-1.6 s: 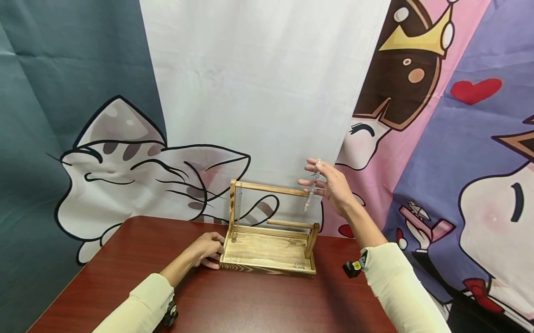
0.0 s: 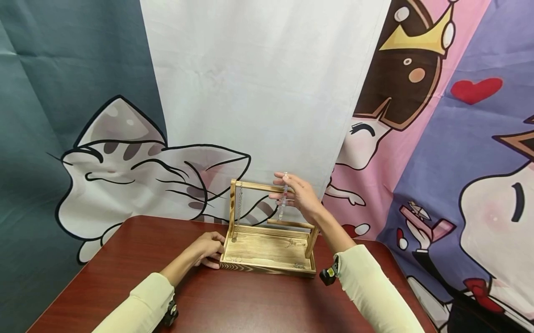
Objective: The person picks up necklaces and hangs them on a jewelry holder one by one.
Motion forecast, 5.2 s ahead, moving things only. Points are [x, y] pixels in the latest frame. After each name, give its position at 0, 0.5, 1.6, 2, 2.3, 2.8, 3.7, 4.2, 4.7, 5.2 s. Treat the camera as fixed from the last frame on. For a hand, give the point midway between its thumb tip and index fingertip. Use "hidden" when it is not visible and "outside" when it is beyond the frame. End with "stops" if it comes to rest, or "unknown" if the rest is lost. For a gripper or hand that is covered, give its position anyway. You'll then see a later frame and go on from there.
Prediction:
pastel beaded necklace: [283, 200] [274, 202] [257, 207] [254, 210] [253, 212] [254, 214] [246, 222] stops
right hand: [279, 176] [270, 178] [253, 183] [248, 188] [246, 192] [248, 197] [244, 209] [244, 221] [254, 233] [275, 239]

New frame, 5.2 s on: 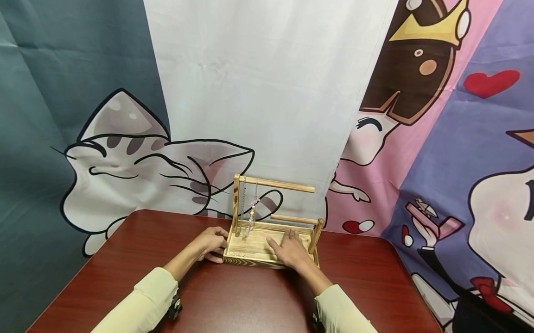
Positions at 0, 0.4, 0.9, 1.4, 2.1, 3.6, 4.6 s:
thin chain necklace with small pendant: hidden hidden hidden [268, 240] [256, 241] [261, 242] [265, 240]
right hand: [278, 234] [285, 235] [282, 239] [262, 243] [257, 244] [268, 243] [273, 233]

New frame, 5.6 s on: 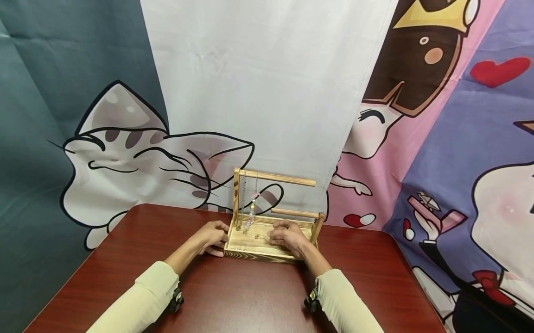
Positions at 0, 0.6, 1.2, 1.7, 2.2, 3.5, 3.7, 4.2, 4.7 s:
thin chain necklace with small pendant: [263, 237] [267, 235] [267, 236] [267, 235] [267, 235] [266, 237] [270, 236] [282, 233] [292, 224]
right hand: [270, 232] [277, 233] [281, 237] [276, 232] [277, 226] [273, 225] [274, 221] [282, 213] [290, 198]

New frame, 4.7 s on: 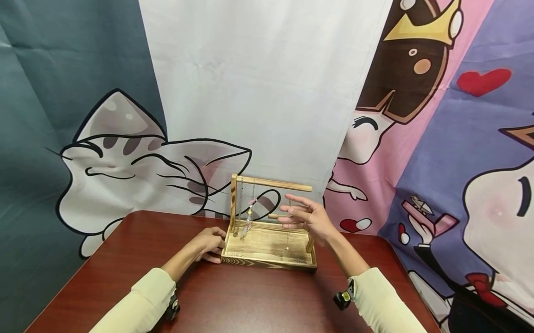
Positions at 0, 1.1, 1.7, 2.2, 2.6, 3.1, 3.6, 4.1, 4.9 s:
thin chain necklace with small pendant: [289, 228] [312, 195] [315, 192] [306, 194] [297, 195] [285, 197] [274, 201] [267, 206] [263, 207]
right hand: [287, 203] [312, 168] [317, 165] [307, 169] [297, 171] [285, 174] [275, 178] [264, 185] [261, 194]

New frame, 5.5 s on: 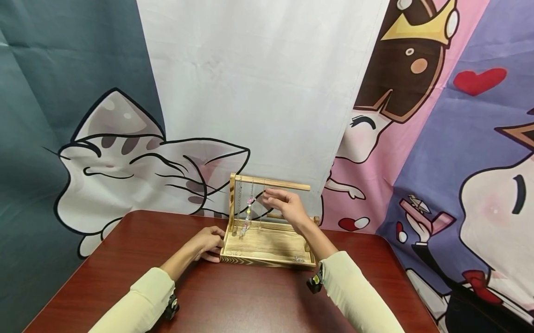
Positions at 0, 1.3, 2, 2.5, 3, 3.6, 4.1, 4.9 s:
silver chain necklace: [300, 259] hidden hidden hidden hidden hidden hidden [275, 232]
right hand: [266, 196] [268, 227] [279, 254] [287, 272] [283, 269] [268, 252] [259, 249] [266, 237]

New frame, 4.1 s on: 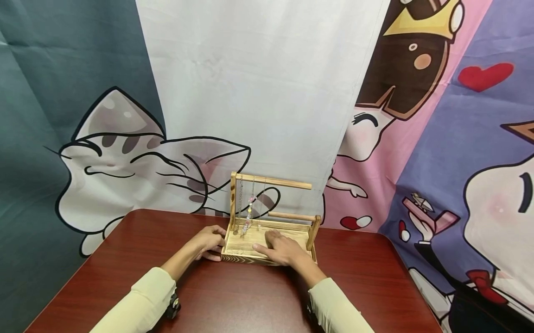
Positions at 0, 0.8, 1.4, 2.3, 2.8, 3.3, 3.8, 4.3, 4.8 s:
right hand: [260, 248] [267, 236] [274, 237] [273, 239] [270, 243] [273, 232] stops

